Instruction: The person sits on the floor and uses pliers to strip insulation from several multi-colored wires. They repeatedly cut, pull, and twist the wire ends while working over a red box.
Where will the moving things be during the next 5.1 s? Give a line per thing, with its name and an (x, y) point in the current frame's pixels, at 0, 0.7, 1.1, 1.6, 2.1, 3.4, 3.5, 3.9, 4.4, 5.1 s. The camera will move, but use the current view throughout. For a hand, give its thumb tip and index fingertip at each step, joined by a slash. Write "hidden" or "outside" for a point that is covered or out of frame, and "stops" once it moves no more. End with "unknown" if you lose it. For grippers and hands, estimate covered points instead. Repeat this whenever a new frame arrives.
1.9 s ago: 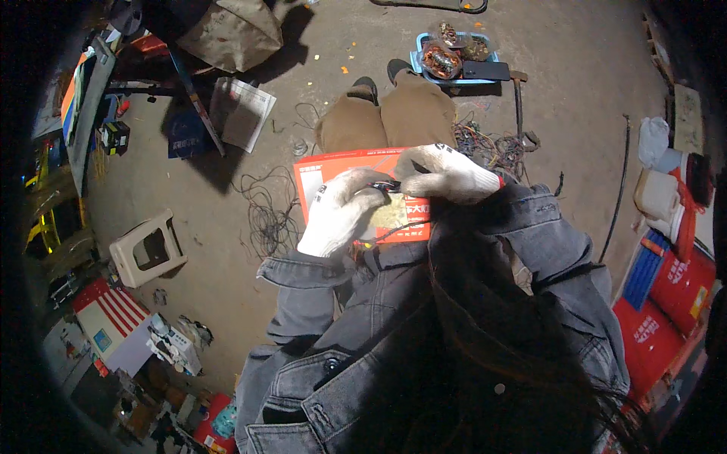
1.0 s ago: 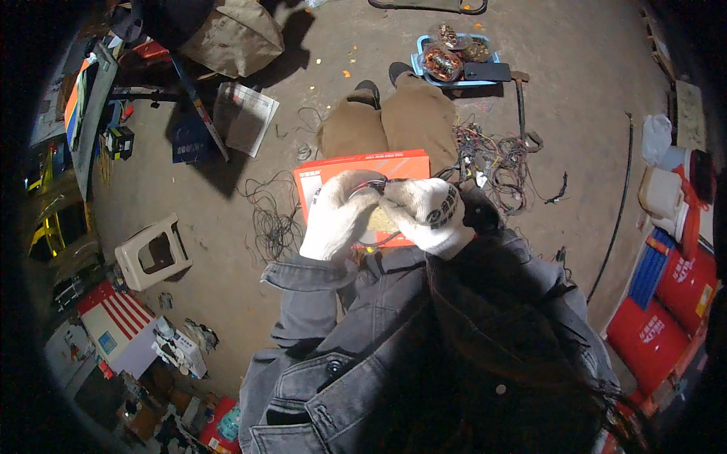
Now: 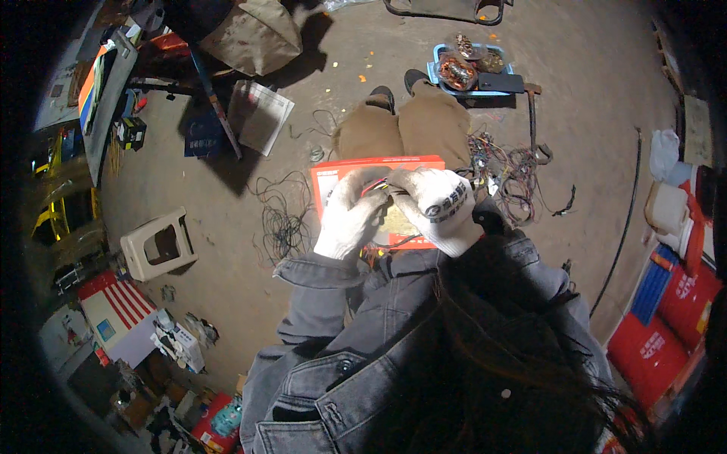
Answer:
multi-colored wire harness with black wrap: (381, 183) (391, 181) (383, 184) (396, 176) (401, 182) stops
left hand: (383, 196)/(385, 175) (383, 194)/(385, 171) (383, 194)/(387, 173) (379, 183)/(382, 163) (400, 192)/(396, 183) (400, 196)/(390, 184) (404, 197)/(388, 181) (398, 196)/(395, 189) (394, 197)/(395, 188) (401, 192)/(394, 182)
right hand: (398, 194)/(395, 176) (393, 192)/(395, 169) (399, 193)/(395, 181) (418, 211)/(412, 198) (413, 191)/(414, 158) (415, 191)/(418, 170) (414, 193)/(417, 170) (408, 197)/(415, 165) (416, 192)/(419, 165) (429, 192)/(422, 172)

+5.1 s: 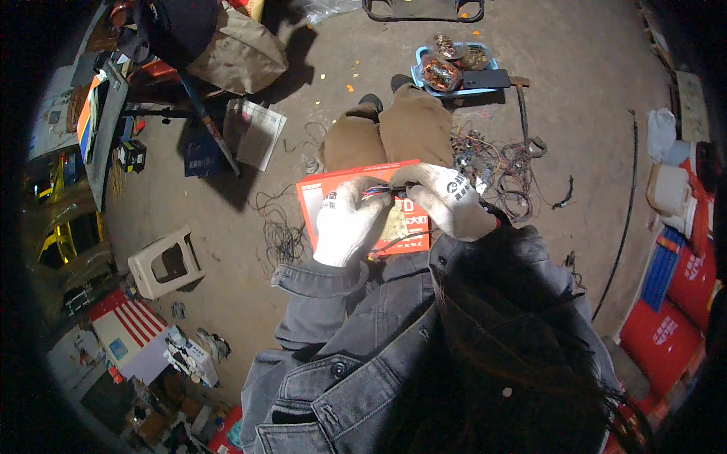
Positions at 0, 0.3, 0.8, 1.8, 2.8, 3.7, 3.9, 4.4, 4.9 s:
left hand: (385, 199)/(379, 189) (385, 200)/(382, 190) (387, 201)/(383, 190) (387, 200)/(385, 191) (387, 204)/(383, 193) (381, 203)/(378, 194) (379, 201)/(378, 193) (384, 209)/(376, 198) (379, 214)/(380, 197)
right hand: (412, 196)/(402, 178) (415, 185)/(403, 172) (410, 195)/(402, 182) (416, 195)/(405, 182) (429, 189)/(420, 180) (407, 252)/(396, 242) (401, 248)/(390, 238) (426, 196)/(422, 175) (429, 196)/(427, 184)

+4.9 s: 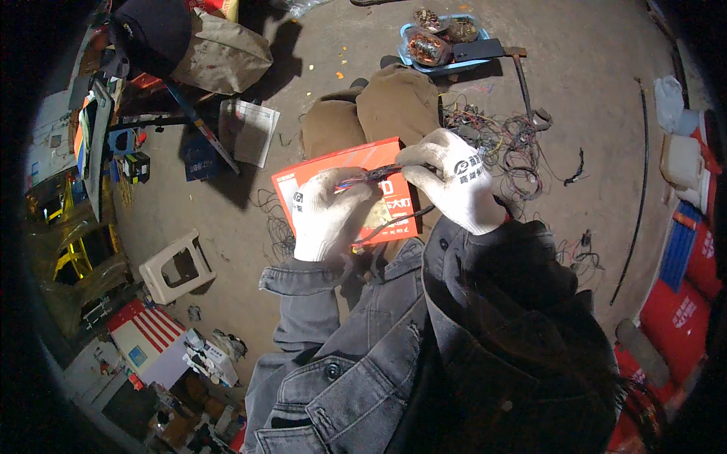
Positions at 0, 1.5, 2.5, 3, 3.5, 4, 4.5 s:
small metal utility knife: (416, 166) (412, 168) (404, 163) (401, 161) (405, 166) hidden hidden
right hand: (412, 173)/(408, 160) (409, 178)/(403, 167) (402, 176)/(391, 159) (393, 166)/(393, 156) (400, 173)/(397, 161) (392, 177)/(387, 164) (385, 170)/(385, 160)

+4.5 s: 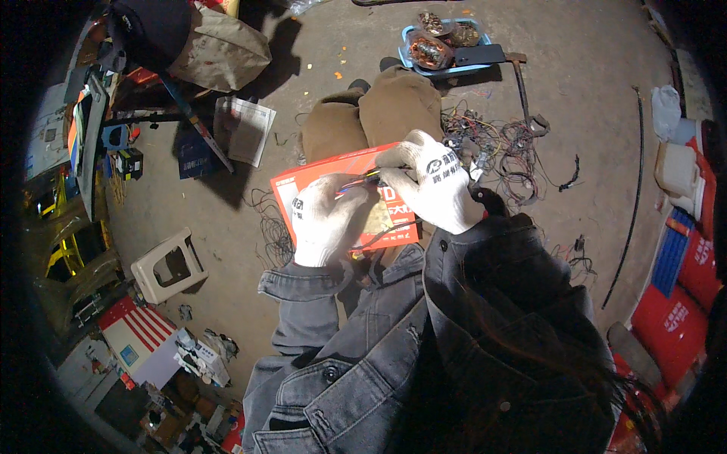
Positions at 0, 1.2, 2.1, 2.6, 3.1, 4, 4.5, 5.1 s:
small metal utility knife: hidden hidden hidden hidden hidden (408, 189) (402, 171) (395, 175)
left hand: (359, 192)/(354, 183) (362, 197)/(356, 180) (363, 192)/(350, 179) (358, 192)/(351, 173) (361, 192)/(358, 175) (357, 196)/(358, 190) (352, 185)/(356, 191) (350, 179)/(348, 192)
right hand: (387, 175)/(387, 165) (390, 192)/(379, 177) (377, 183)/(364, 169) (369, 167)/(366, 161) (375, 174)/(368, 161) (401, 196)/(395, 183) (390, 182)/(382, 180) (393, 194)/(378, 191)

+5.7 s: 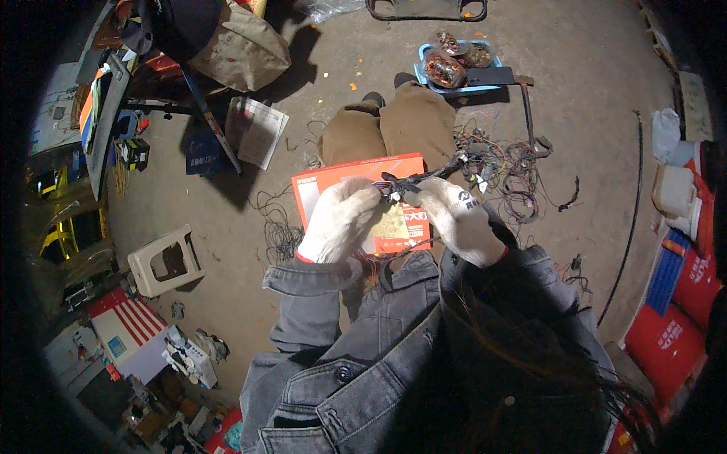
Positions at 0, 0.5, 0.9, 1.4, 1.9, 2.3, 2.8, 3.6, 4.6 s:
small metal utility knife: (411, 188) hidden hidden hidden hidden (431, 177) (424, 192) (452, 197) hidden
left hand: (374, 187)/(378, 194) (379, 195)/(382, 196) (376, 189)/(383, 196) (378, 189)/(386, 195) (378, 190)/(383, 198) (381, 191)/(385, 199) (382, 197)/(383, 196) (367, 176)/(369, 186) (373, 203)/(370, 200)
right hand: (416, 203)/(409, 191) (428, 202)/(416, 185) (436, 206)/(423, 191) (445, 192)/(438, 184) (443, 208)/(424, 185) (443, 195)/(429, 178) (403, 198)/(403, 192) (436, 212)/(429, 208) (449, 200)/(444, 188)

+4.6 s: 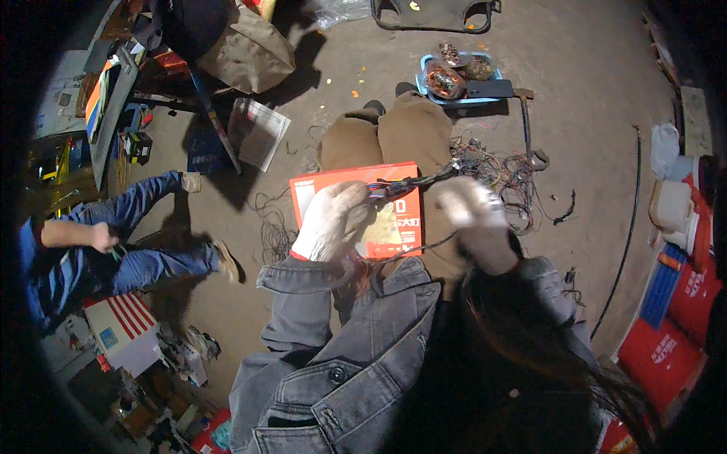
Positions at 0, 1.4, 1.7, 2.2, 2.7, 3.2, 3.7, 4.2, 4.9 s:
small metal utility knife: hidden (402, 211) (394, 202) (442, 205) (533, 187) (481, 177) (450, 198) (451, 167) (419, 200)
left hand: (367, 208)/(364, 205) (364, 188)/(375, 198) (366, 190)/(373, 195) (360, 187)/(363, 198) (367, 191)/(374, 189) (365, 188)/(375, 187) (370, 190)/(377, 189) (371, 192)/(376, 197) (368, 190)/(373, 194)
right hand: (442, 208)/(437, 196) (387, 213)/(392, 200) (376, 204)/(383, 192) (428, 217)/(428, 214) (514, 189)/(524, 172) (466, 178)/(467, 167) (442, 204)/(445, 194) (443, 175)/(443, 157) (413, 211)/(415, 193)

